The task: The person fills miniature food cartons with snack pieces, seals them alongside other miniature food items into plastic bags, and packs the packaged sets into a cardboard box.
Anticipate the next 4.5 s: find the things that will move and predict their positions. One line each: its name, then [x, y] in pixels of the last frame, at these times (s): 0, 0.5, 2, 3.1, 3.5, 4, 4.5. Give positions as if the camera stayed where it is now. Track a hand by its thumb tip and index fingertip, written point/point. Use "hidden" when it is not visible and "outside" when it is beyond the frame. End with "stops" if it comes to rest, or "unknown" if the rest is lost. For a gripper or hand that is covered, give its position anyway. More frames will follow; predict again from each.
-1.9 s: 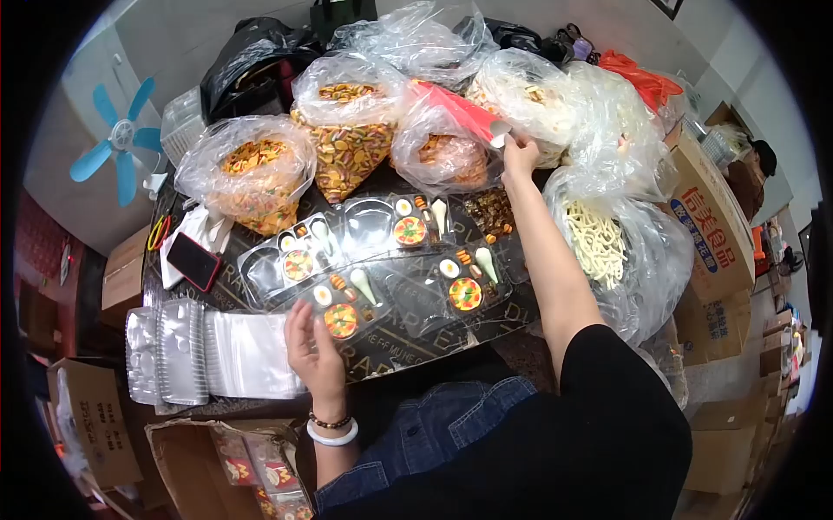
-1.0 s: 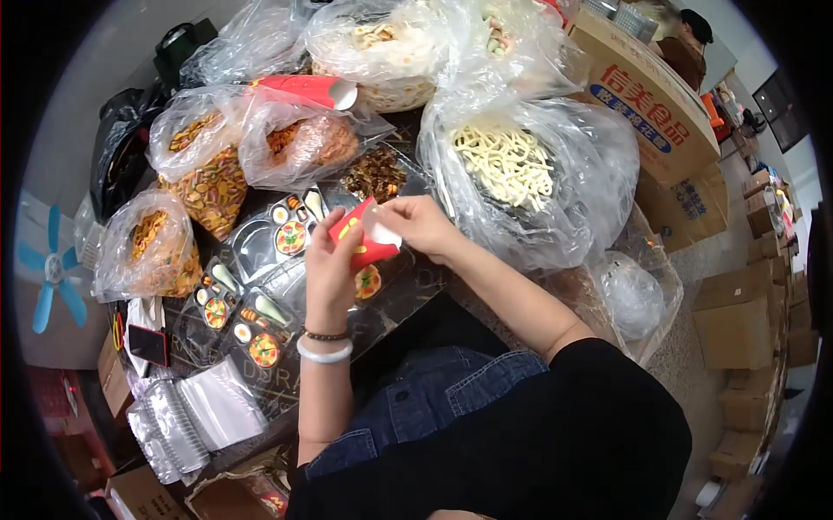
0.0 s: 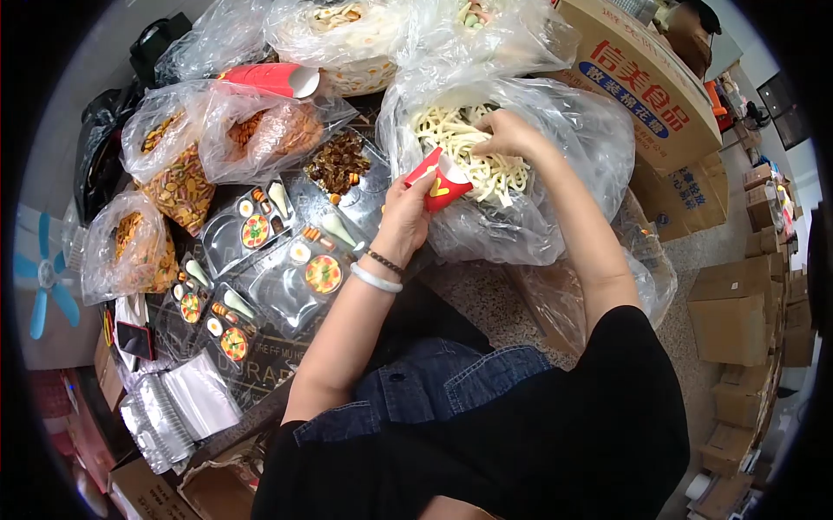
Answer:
red miniature fries carton: [439, 181] [440, 182] [439, 165] [432, 183] [414, 183] [392, 184] [372, 210]
bunch of pale fry-shaped snack sticks: hidden [482, 131] [460, 146] [452, 161] [432, 164] [411, 171] [382, 199]
left hand: [432, 169]/[431, 170] [435, 172]/[430, 172] [442, 141]/[435, 141] [434, 155]/[434, 155] [408, 159]/[415, 152] [396, 163]/[382, 165] [368, 193]/[359, 186]
right hand: [477, 153]/[479, 137] [483, 138]/[486, 130] [476, 147]/[475, 132] [471, 135]/[471, 100] [441, 144]/[439, 116] [453, 157]/[461, 111] [390, 192]/[386, 170]

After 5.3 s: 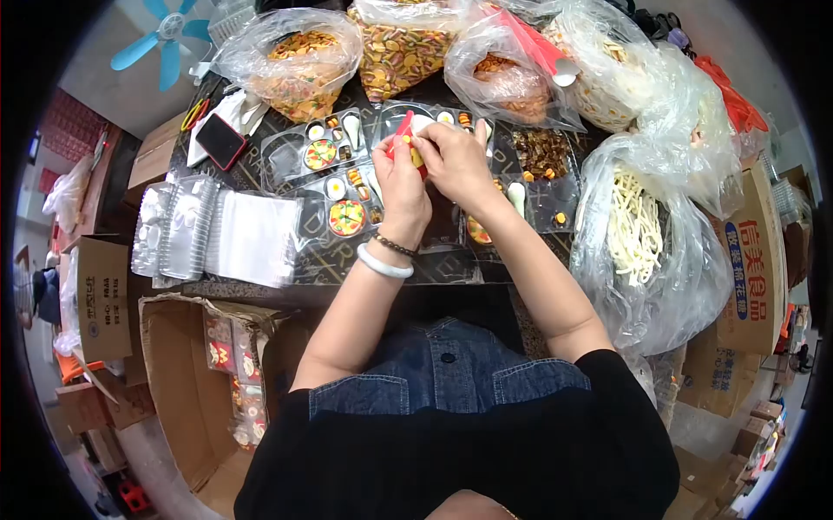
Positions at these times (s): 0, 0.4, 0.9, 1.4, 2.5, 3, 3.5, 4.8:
red miniature fries carton: [409, 144] [410, 137] [421, 129] [419, 125] [407, 131] stops
red miniature fries carton: hidden hidden [556, 68] [551, 67] [619, 253] [605, 252] [624, 230] [615, 219]
bunch of pale fry-shaped snack sticks: [416, 133] hidden hidden hidden [409, 118] stops
bunch of pale fry-shaped snack sticks: hidden hidden hidden hidden hidden [623, 253] [634, 218] [637, 219]
left hand: [395, 135]/[398, 135] [412, 147]/[404, 109] [429, 146]/[423, 119] [431, 136]/[420, 119] [623, 249]/[615, 239] [610, 252]/[601, 240] [626, 223]/[618, 208] [626, 201]/[622, 200]
right hand: [417, 140]/[422, 141] [406, 120]/[406, 124] [585, 85]/[585, 89] [558, 71]/[559, 76] [648, 226]/[651, 224] [629, 255]/[636, 237] [640, 226]/[641, 221] [637, 248]/[645, 221]

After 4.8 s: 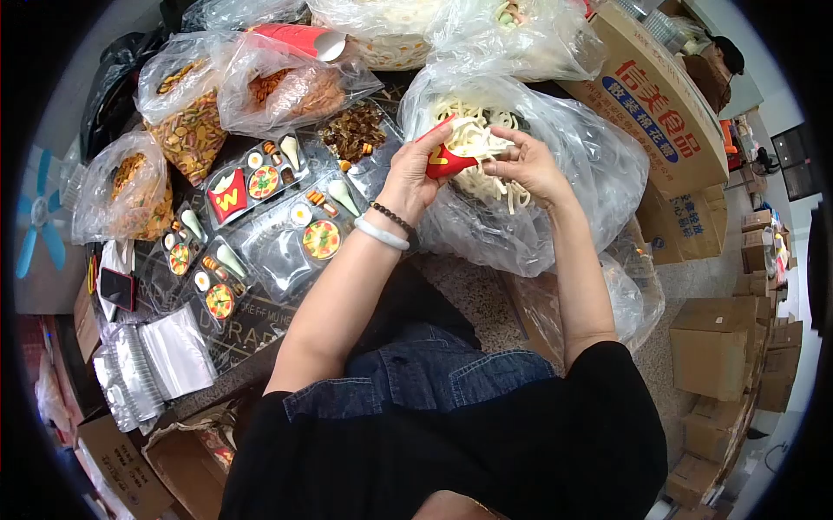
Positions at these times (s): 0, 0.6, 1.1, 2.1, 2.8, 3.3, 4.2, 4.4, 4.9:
red miniature fries carton: [445, 152] [443, 162] [399, 163] [241, 278] [265, 258] [278, 254] [273, 246] stops
bunch of pale fry-shaped snack sticks: [472, 136] [470, 146] [421, 162] [244, 258] [260, 247] [270, 241] hidden hidden hidden
left hand: [446, 128]/[449, 127] [451, 142]/[453, 137] [414, 141]/[397, 141] [243, 262]/[235, 265] [302, 280]/[262, 256] [312, 275]/[269, 252] [316, 261]/[269, 227] [312, 261]/[266, 230] [314, 264]/[262, 228]
right hand: [487, 166]/[488, 132] [484, 125]/[466, 128] [420, 167]/[412, 158] [258, 269]/[258, 265] [276, 255]/[267, 254] [285, 134]/[283, 127] [333, 48]/[341, 52] [331, 48]/[340, 51] [344, 47]/[347, 50]

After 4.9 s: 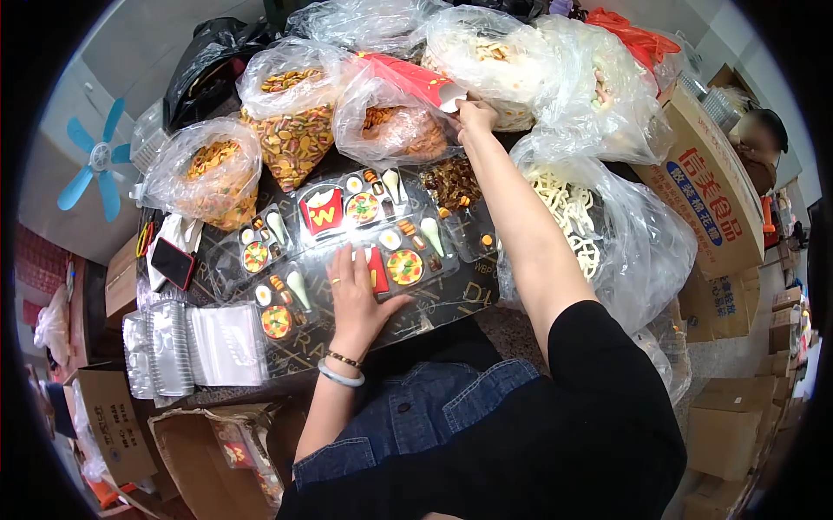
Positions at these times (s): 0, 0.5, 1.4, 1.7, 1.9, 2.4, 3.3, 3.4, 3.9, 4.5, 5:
red miniature fries carton: [439, 92] [445, 200] [550, 241] [538, 240] [538, 241] [545, 227] [537, 245] [542, 240] [542, 230] stops
red miniature fries carton: [446, 95] [459, 199] [449, 210] stops
bunch of pale fry-shaped snack sticks: hidden hidden hidden hidden hidden [573, 223] [563, 202] [568, 203] [556, 227] [547, 218] [549, 217]
left hand: [403, 297]/[361, 252] [440, 206]/[420, 183] [544, 233]/[542, 229] [535, 231]/[534, 228] [538, 233]/[532, 229] [542, 224]/[535, 215] [534, 239]/[523, 235] [537, 234]/[525, 228] [540, 222]/[530, 213] [529, 222]/[523, 217] [536, 217]/[527, 213]
right hand: [453, 98]/[455, 102] [483, 193]/[483, 197] [553, 194]/[553, 182] [568, 198]/[564, 184] [561, 233]/[562, 202] [574, 232]/[582, 218] [569, 209]/[567, 201] [565, 203]/[563, 199] [548, 225]/[544, 226] [546, 185]/[548, 178] [545, 220]/[544, 223]

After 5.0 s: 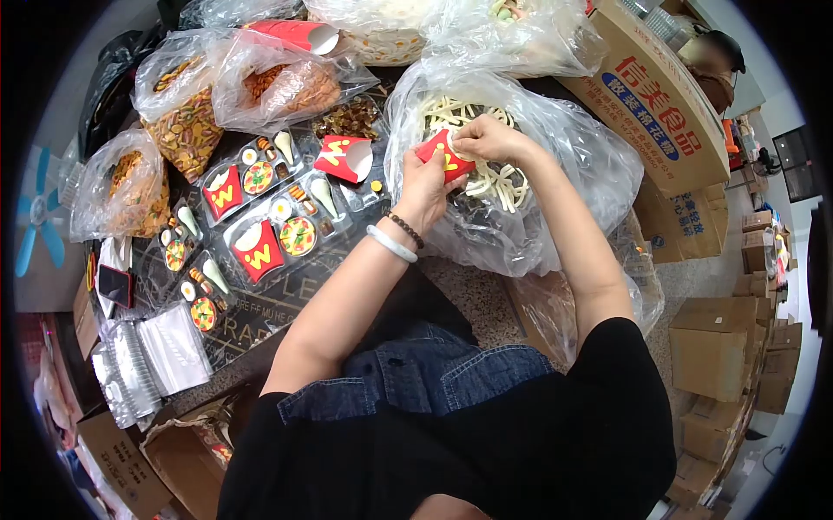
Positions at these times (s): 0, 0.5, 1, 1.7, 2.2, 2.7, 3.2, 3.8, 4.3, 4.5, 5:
red miniature fries carton: [444, 156] [437, 145] [434, 146] [424, 157] [408, 154] [423, 154] [409, 158] [367, 180] [304, 205] [275, 225] [200, 298]
bunch of pale fry-shaped snack sticks: [459, 143] [454, 126] [457, 127] [445, 144] [424, 137] [445, 139] [437, 148] [379, 164] [313, 183] [284, 200] [198, 278]
left hand: [441, 145]/[433, 143] [438, 124]/[439, 121] [437, 126]/[437, 123] [425, 133]/[428, 131] [404, 131]/[415, 127] [404, 139]/[420, 134] [402, 145]/[397, 139] [364, 162]/[362, 155] [295, 189]/[293, 181] [275, 210]/[264, 206] [190, 288]/[187, 286]
right hand: [455, 147]/[457, 151] [470, 124]/[474, 116] [482, 140]/[491, 114] [450, 151]/[444, 141] [422, 159]/[418, 142] [456, 100]/[453, 97] [425, 180]/[458, 100] [367, 174]/[358, 158] [325, 194]/[314, 166] [289, 202]/[286, 195] [204, 288]/[185, 259]

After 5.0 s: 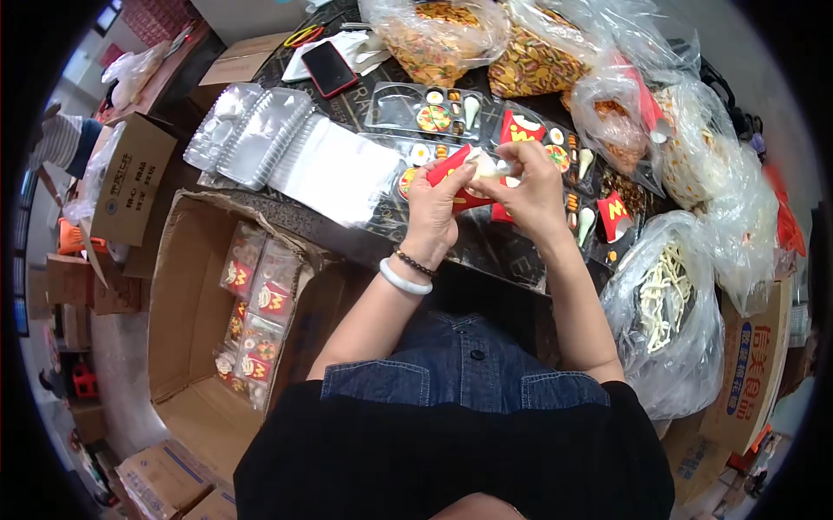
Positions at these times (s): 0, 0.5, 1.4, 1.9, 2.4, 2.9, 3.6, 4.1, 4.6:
red miniature fries carton: [459, 179] [386, 175] [373, 176] [341, 170] [343, 167] [338, 155] [345, 147] [347, 136] [348, 133]
bunch of pale fry-shaped snack sticks: [484, 169] [451, 164] [389, 158] [360, 150] [359, 144] [358, 139] [355, 132] [363, 124] [362, 119]
left hand: [470, 166]/[451, 157] [384, 158]/[382, 154] [374, 159]/[364, 160] [349, 149]/[341, 155] [353, 149]/[340, 153] [330, 140]/[334, 146] [338, 126]/[336, 131] [347, 121]/[339, 128] [340, 119]/[342, 126]
right hand: [483, 182]/[499, 149] [399, 168]/[396, 163] [394, 174]/[390, 172] [363, 175]/[358, 167] [365, 172]/[362, 170] [354, 161]/[360, 158] [357, 141]/[355, 131] [363, 139]/[365, 136] [365, 129]/[363, 130]

